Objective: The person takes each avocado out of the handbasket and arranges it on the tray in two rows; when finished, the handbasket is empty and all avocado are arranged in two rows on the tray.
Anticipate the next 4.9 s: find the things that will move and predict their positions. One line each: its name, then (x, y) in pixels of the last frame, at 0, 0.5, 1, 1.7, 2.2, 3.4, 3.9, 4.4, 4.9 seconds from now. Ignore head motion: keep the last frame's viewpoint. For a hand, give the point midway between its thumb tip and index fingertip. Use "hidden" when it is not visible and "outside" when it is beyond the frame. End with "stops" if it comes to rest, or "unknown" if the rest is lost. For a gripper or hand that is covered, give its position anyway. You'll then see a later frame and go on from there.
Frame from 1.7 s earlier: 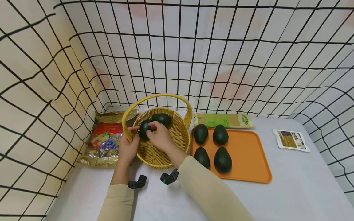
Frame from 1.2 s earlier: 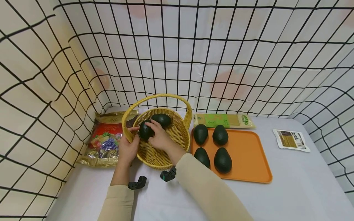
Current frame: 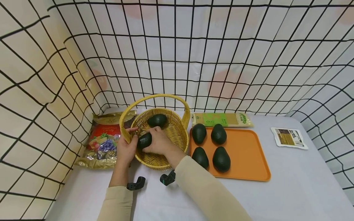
dark green avocado: (145, 141) (145, 143) (149, 141) (155, 139) (168, 137) (234, 129) (240, 133) stops
right hand: (148, 140) (148, 141) (152, 140) (156, 138) (167, 136) (233, 128) (239, 130) stops

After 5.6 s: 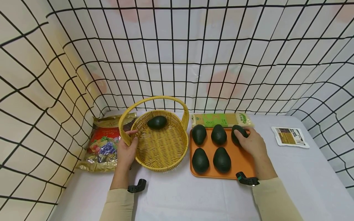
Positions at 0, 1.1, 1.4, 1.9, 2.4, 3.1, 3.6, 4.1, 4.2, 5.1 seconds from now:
dark green avocado: (158, 123) (158, 123) (158, 123) (158, 123) (156, 123) (152, 127) (151, 129) stops
right hand: (242, 129) (207, 130) (178, 132) (155, 127) (158, 124) (155, 127) (155, 128) stops

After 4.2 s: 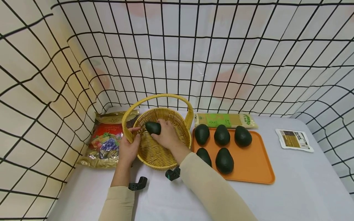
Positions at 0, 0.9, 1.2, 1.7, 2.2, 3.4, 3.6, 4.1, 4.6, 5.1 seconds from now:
dark green avocado: (154, 128) (154, 128) (155, 125) (158, 129) (175, 135) (250, 153) (250, 159) (248, 164) stops
right hand: (157, 127) (156, 128) (157, 125) (158, 129) (176, 134) (253, 151) (254, 155) (251, 160) stops

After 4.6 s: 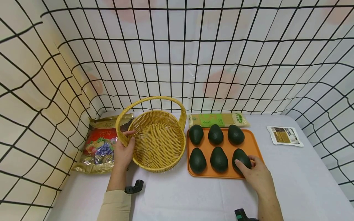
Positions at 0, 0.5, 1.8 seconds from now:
right hand: (244, 157) (246, 156) (250, 153)

